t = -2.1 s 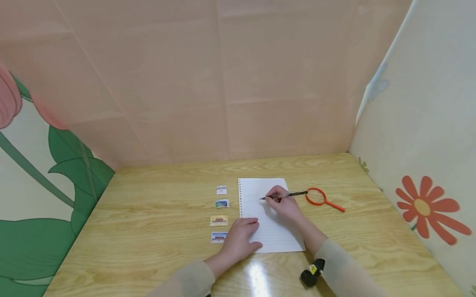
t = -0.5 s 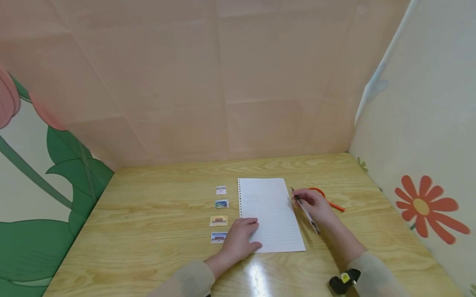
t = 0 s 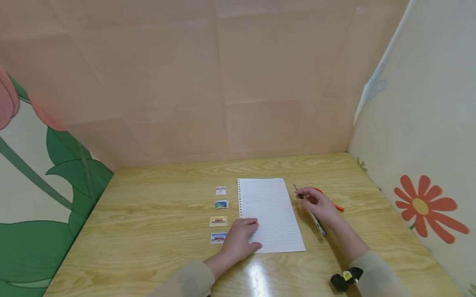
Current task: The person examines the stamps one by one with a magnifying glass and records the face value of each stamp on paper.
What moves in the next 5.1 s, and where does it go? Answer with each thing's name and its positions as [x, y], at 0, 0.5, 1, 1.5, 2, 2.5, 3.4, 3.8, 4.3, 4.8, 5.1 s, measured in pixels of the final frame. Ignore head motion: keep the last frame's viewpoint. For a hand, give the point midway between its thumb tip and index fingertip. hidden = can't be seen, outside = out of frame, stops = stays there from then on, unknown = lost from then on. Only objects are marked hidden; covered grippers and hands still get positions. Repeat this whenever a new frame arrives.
black pen: [310, 211] [332, 208] [352, 207] [356, 207] stops
right hand: [308, 197] [332, 191] [350, 190] [356, 192] [355, 194] [355, 195] [350, 190] [341, 194] [336, 198] [336, 200] [336, 202]

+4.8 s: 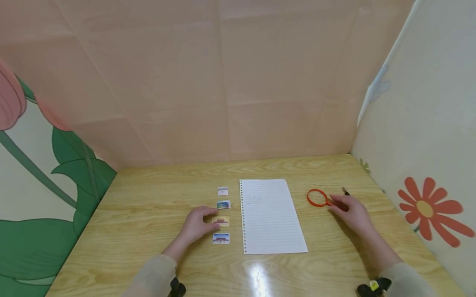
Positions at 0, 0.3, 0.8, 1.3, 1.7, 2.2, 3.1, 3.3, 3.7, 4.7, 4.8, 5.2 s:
red magnifying glass: [324, 201] [323, 201] [324, 201] [323, 200] [322, 201] [314, 199] [263, 204] [248, 210] [236, 215] [230, 219] stops
right hand: [339, 202] [339, 204] [338, 204] [338, 204] [337, 205] [328, 203] [278, 206] [262, 211] [250, 217] [244, 219] stops

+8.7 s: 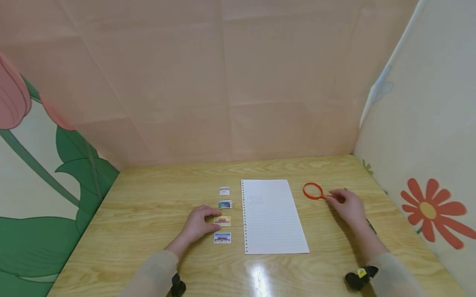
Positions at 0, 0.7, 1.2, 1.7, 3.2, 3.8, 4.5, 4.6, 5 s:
black pen: [360, 212] [360, 212] [360, 212] [361, 212] [360, 209] [362, 212] [328, 212] [324, 212] [309, 210]
left hand: [230, 220] [230, 221] [230, 221] [230, 221] [230, 221] [234, 217] [268, 223] [270, 224] [274, 226]
right hand: [338, 196] [353, 193] [357, 195] [357, 198] [360, 199] [360, 194] [324, 198] [320, 198] [307, 195]

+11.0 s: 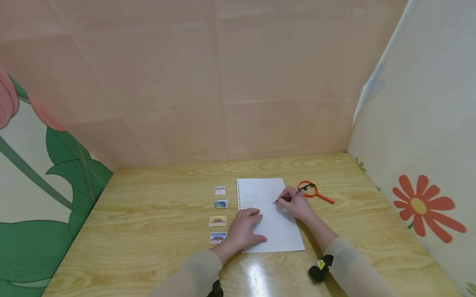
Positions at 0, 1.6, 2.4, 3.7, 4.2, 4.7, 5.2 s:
black pen: [295, 194] [298, 190] [300, 190] [304, 191] stops
right hand: [288, 199] [293, 194] [295, 195] [298, 194] stops

